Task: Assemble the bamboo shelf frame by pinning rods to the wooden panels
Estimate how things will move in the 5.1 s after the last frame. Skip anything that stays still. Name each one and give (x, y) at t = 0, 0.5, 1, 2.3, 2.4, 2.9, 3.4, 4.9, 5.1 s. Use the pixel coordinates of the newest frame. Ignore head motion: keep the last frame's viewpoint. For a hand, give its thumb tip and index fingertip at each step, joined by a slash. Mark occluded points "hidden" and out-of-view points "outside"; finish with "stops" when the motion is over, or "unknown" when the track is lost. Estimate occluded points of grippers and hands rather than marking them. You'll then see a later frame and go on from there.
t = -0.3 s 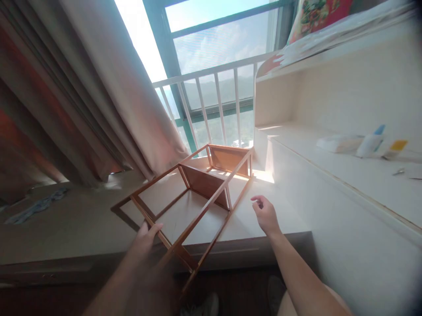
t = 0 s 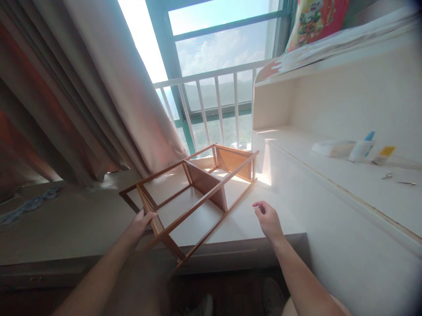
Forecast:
bamboo shelf frame: (196, 189) (198, 187) (195, 185) (196, 180) (195, 182) (196, 181) (198, 178) stops
small metal screw: (255, 208) (255, 209) (251, 208) (205, 187) stops
left hand: (158, 211)/(158, 209) (151, 201)/(151, 200) (149, 191)/(147, 191) (200, 187)/(206, 178) (200, 187)/(206, 178) stops
right hand: (257, 209)/(253, 207) (256, 210)/(253, 210) (250, 210)/(249, 209) (206, 190)/(205, 189) (206, 190)/(205, 189) (205, 190)/(203, 188) (206, 191)/(205, 189) (206, 186)/(206, 195) (207, 185)/(206, 194)

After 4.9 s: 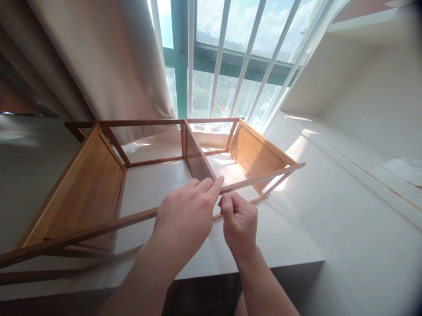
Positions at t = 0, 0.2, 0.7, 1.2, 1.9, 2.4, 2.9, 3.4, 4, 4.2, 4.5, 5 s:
small screwdriver: hidden hidden hidden hidden hidden (237, 219) (251, 237) (243, 278) (238, 258) (235, 252) (251, 246) (239, 225)
left hand: (207, 200)/(222, 179) (208, 199)/(222, 180) (208, 199)/(223, 180) (208, 199)/(222, 181) (209, 198)/(223, 180) (225, 190)/(233, 180) (242, 251)/(234, 256) (243, 282)/(244, 282) (235, 258)/(239, 261) (223, 248)/(224, 258) (238, 243)/(235, 250) (239, 219)/(230, 218)
right hand: (226, 196)/(222, 213) (228, 197)/(223, 213) (225, 196)/(221, 212) (222, 198)/(220, 204) (223, 195)/(220, 209) (246, 202)/(236, 210) (270, 226)/(268, 221) (263, 284)/(260, 267) (259, 275)/(239, 254) (245, 266)/(235, 260) (260, 258)/(253, 273) (242, 226)/(251, 247)

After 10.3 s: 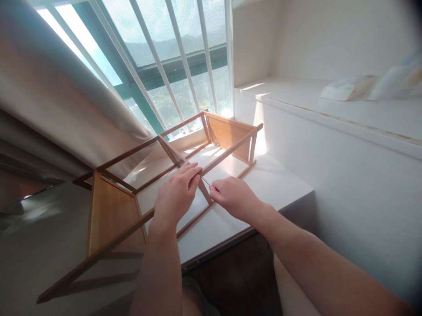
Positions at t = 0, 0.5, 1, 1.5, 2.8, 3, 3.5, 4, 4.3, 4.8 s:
right hand: (213, 188)/(221, 199) (204, 186)/(211, 198) (207, 183)/(216, 198) (206, 186)/(213, 195) (208, 182)/(217, 201) (207, 182)/(218, 204) (209, 183)/(215, 196) (207, 181)/(220, 193) (206, 182)/(217, 197) (207, 182)/(217, 199)

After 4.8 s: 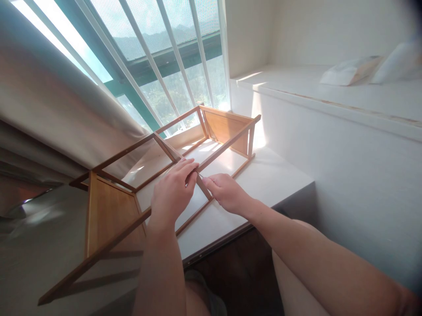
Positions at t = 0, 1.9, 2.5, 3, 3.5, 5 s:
bamboo shelf frame: (173, 162) (178, 169) (178, 169) (178, 169) (178, 169) (177, 165)
right hand: (203, 178)/(214, 194) (201, 175)/(213, 189) (206, 181)/(212, 187) (206, 178)/(209, 186) (213, 178)/(208, 174) (210, 183)/(212, 191)

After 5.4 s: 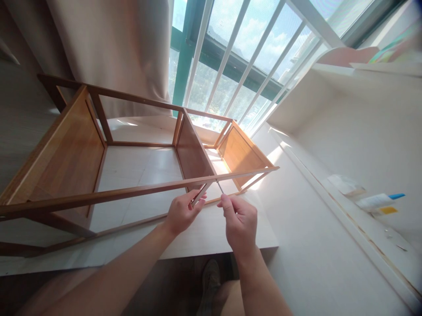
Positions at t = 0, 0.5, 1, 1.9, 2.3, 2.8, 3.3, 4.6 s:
right hand: (224, 197)/(218, 210) (227, 192)/(218, 210) (227, 193)/(223, 214) (222, 196)/(232, 217) (221, 197)/(233, 217) (222, 192)/(221, 213) (230, 188)/(227, 211) (223, 194)/(224, 216)

